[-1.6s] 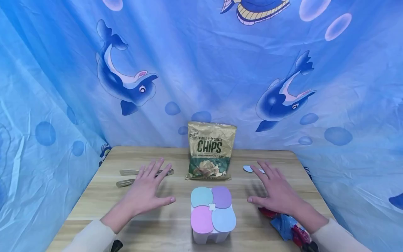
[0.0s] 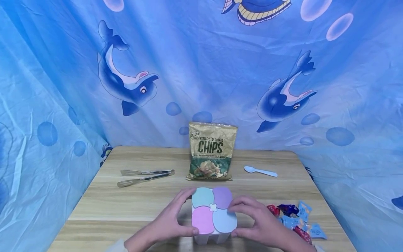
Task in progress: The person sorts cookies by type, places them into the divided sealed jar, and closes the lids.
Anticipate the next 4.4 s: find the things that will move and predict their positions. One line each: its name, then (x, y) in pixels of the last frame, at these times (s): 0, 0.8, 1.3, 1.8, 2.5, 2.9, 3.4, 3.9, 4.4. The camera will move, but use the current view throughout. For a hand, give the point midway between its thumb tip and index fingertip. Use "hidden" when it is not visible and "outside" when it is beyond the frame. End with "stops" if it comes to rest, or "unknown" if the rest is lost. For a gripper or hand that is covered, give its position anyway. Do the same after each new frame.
light blue flip lid: (225, 220) (225, 221) (225, 220) (224, 215) (221, 205) stops
left hand: (194, 210) (194, 209) (194, 208) (194, 207) (194, 208) (194, 207) (206, 207) (213, 212) (213, 212)
right hand: (226, 225) (227, 226) (228, 226) (227, 218) (222, 201) (223, 200) stops

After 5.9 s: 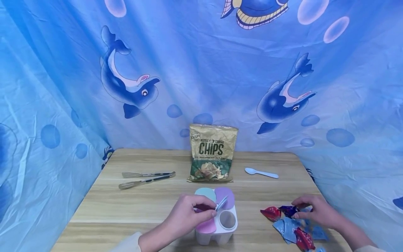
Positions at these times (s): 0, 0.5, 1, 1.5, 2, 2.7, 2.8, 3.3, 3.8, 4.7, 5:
purple wrapped cookie: (288, 211) (288, 211) (288, 210) (286, 210) (288, 208) (284, 190) (282, 189) (262, 188) (246, 206) (231, 221) (228, 225)
right hand: (291, 212) (290, 214) (290, 216) (288, 215) (290, 213) (285, 195) (282, 193) (262, 191) (244, 206) (230, 217) (228, 218)

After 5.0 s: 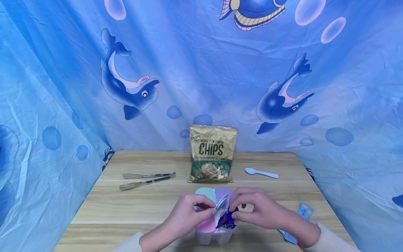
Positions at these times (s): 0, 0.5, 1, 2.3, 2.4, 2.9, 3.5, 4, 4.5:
right hand: (228, 217) (226, 217) (225, 216) (227, 220) (226, 220) (228, 224) (223, 216) (222, 224) (234, 208)

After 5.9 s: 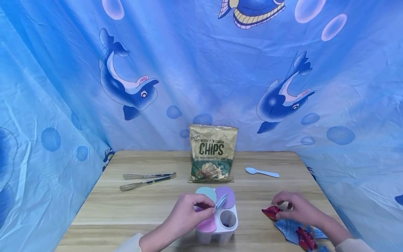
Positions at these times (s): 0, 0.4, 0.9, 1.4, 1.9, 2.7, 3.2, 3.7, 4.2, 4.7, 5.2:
red wrapped cookie: (272, 212) (272, 212) (272, 212) (272, 211) (271, 211) (265, 199) (255, 194) (245, 199) (233, 209) (227, 216) (225, 216)
right hand: (272, 212) (271, 214) (270, 213) (270, 214) (270, 213) (267, 200) (257, 195) (248, 200) (236, 209) (231, 217) (228, 217)

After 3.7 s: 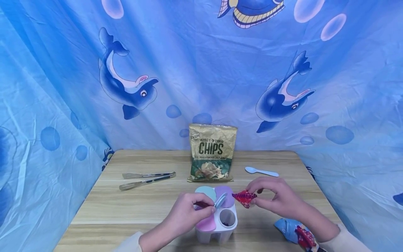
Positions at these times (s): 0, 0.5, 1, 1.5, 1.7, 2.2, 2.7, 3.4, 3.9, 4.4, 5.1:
red wrapped cookie: (244, 198) (232, 208) (226, 215) (224, 215) (225, 216) (225, 217) stops
right hand: (247, 199) (236, 208) (230, 215) (228, 216) (228, 218) (228, 220) (226, 221) (229, 213) (263, 198) (286, 214) (300, 232)

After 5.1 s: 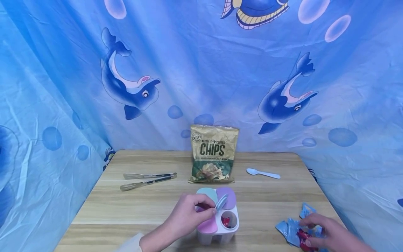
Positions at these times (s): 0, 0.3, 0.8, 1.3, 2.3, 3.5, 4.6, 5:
red wrapped cookie: (306, 241) (306, 240) (307, 240) (307, 240) (305, 237) (264, 204) (232, 218) (230, 220)
right hand: (302, 235) (306, 238) (305, 241) (306, 243) (306, 240) (264, 206) (234, 218) (230, 219)

